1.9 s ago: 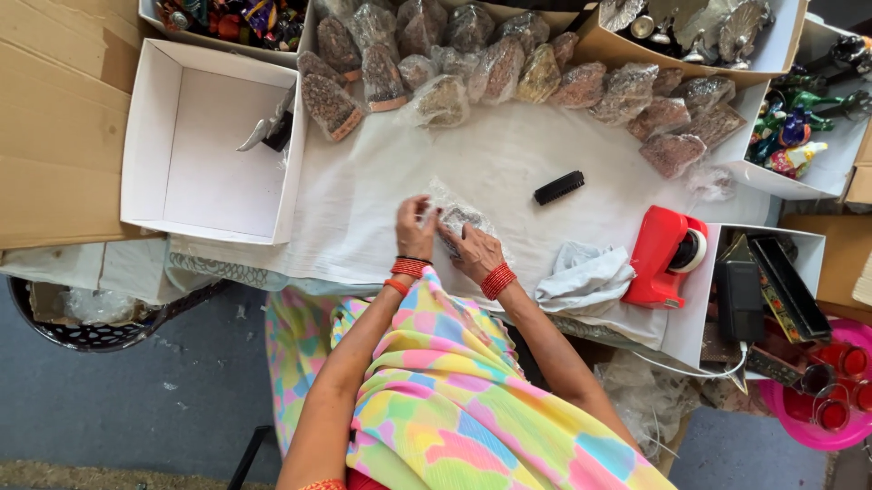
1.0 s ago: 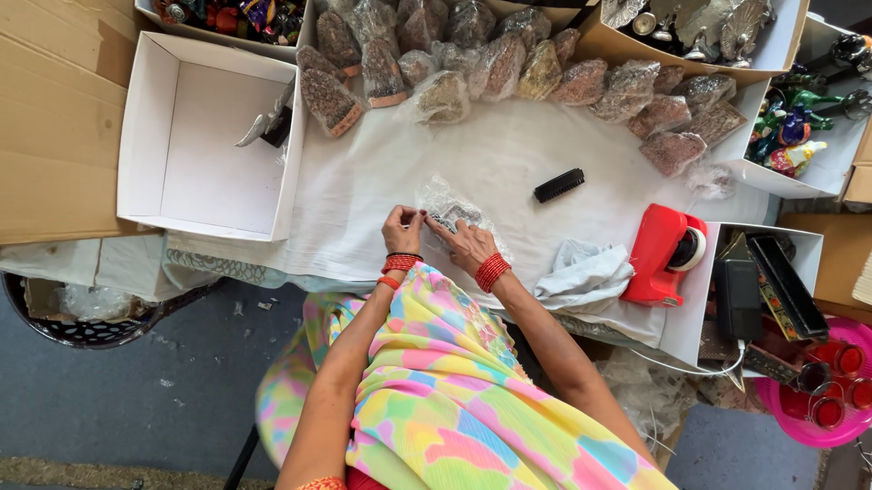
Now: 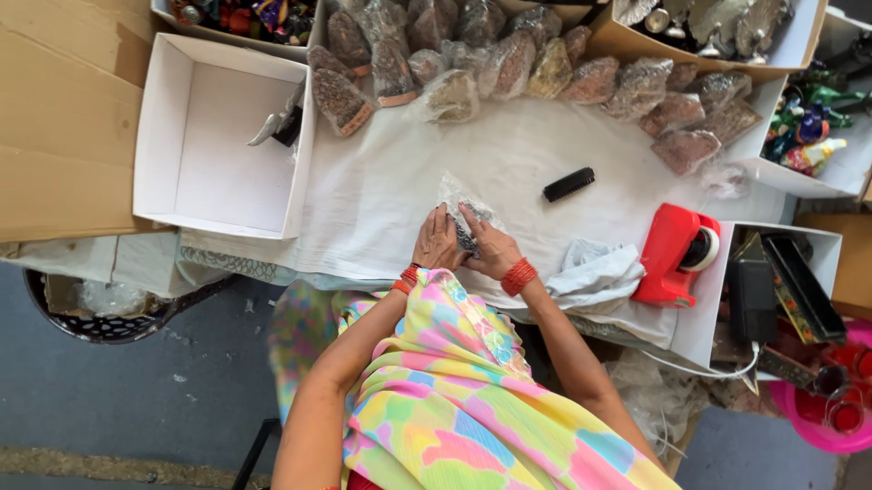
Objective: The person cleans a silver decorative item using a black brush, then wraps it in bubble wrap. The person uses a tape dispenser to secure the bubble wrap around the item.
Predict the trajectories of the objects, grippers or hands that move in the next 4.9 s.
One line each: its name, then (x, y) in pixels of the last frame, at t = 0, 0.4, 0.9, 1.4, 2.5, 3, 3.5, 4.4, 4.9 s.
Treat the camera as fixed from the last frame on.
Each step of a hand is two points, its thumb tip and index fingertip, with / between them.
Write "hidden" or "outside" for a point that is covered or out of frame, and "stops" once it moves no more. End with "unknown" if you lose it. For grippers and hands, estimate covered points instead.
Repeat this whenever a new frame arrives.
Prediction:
silver item in bubble wrap: (466, 220) (476, 231) (479, 232) (478, 232) (466, 218) (468, 219) (459, 220) (457, 227) (467, 229)
left hand: (467, 251)/(449, 214) (480, 252)/(449, 219) (478, 251)/(447, 219) (479, 249)/(448, 218) (485, 259)/(451, 215) (467, 255)/(475, 231) (480, 263)/(474, 240) (475, 262)/(474, 232) (479, 257)/(457, 215)
right hand: (468, 265)/(465, 202) (521, 259)/(513, 227) (497, 276)/(525, 230) (486, 269)/(516, 241) (477, 245)/(474, 243) (467, 268)/(466, 252) (477, 206)/(461, 179) (463, 223)/(465, 209) (466, 234)/(462, 228)

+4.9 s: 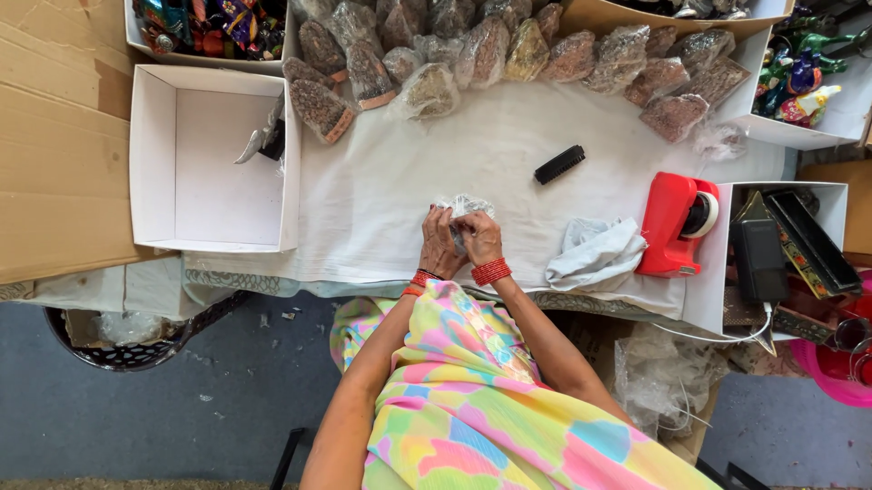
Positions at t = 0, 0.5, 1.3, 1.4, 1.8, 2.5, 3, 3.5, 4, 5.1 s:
left hand: (477, 248)/(449, 208) (459, 240)/(450, 213) (474, 251)/(451, 217) (472, 249)/(452, 220) (469, 254)/(449, 211) (470, 256)/(454, 215) (466, 253)/(452, 221) (459, 255)/(455, 224) (483, 249)/(457, 220) (484, 250)/(462, 219)
right hand: (461, 226)/(456, 220) (464, 249)/(450, 228) (466, 222)/(464, 218) (464, 221)/(462, 218) (466, 233)/(468, 222) (457, 222)/(458, 213) (456, 228)/(457, 227) (465, 252)/(457, 234) (634, 249)/(643, 232) (699, 267)/(700, 265)

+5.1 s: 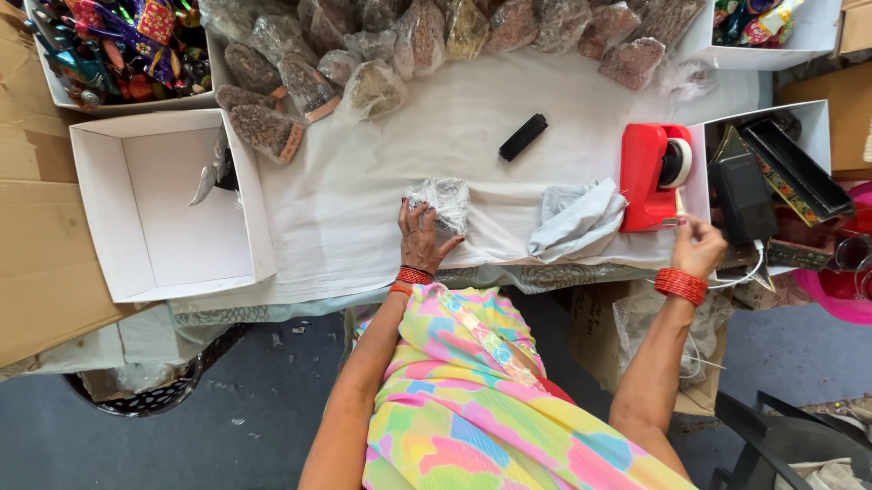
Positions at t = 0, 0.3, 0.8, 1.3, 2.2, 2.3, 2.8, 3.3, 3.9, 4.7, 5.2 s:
silver item in bubble wrap: (440, 207) (441, 210) (439, 212) (441, 212) (442, 205) (442, 205) (441, 204) (441, 202) (432, 170) (447, 206) (450, 209)
strip of clear tape: (680, 204) (656, 237) (668, 238) (625, 263) (440, 217) (441, 218) (437, 212) hidden hidden hidden hidden
left hand: (461, 237)/(433, 210) (462, 240)/(434, 212) (461, 242)/(434, 213) (461, 243)/(433, 215) (457, 235)/(435, 214) (457, 236)/(434, 215) (463, 235)/(432, 212) (459, 232)/(435, 206) (455, 206)/(427, 175) (460, 242)/(434, 207) (424, 216)/(415, 192)
right hand: (684, 218)/(685, 215) (655, 240)/(651, 238) (675, 240)/(668, 239) (635, 250)/(634, 248) (448, 216)/(442, 215) (447, 215)/(442, 216) (441, 209)/(441, 218) (439, 209)/(447, 220) (433, 183)/(456, 175) (453, 236)/(474, 217) (453, 247)/(483, 201)

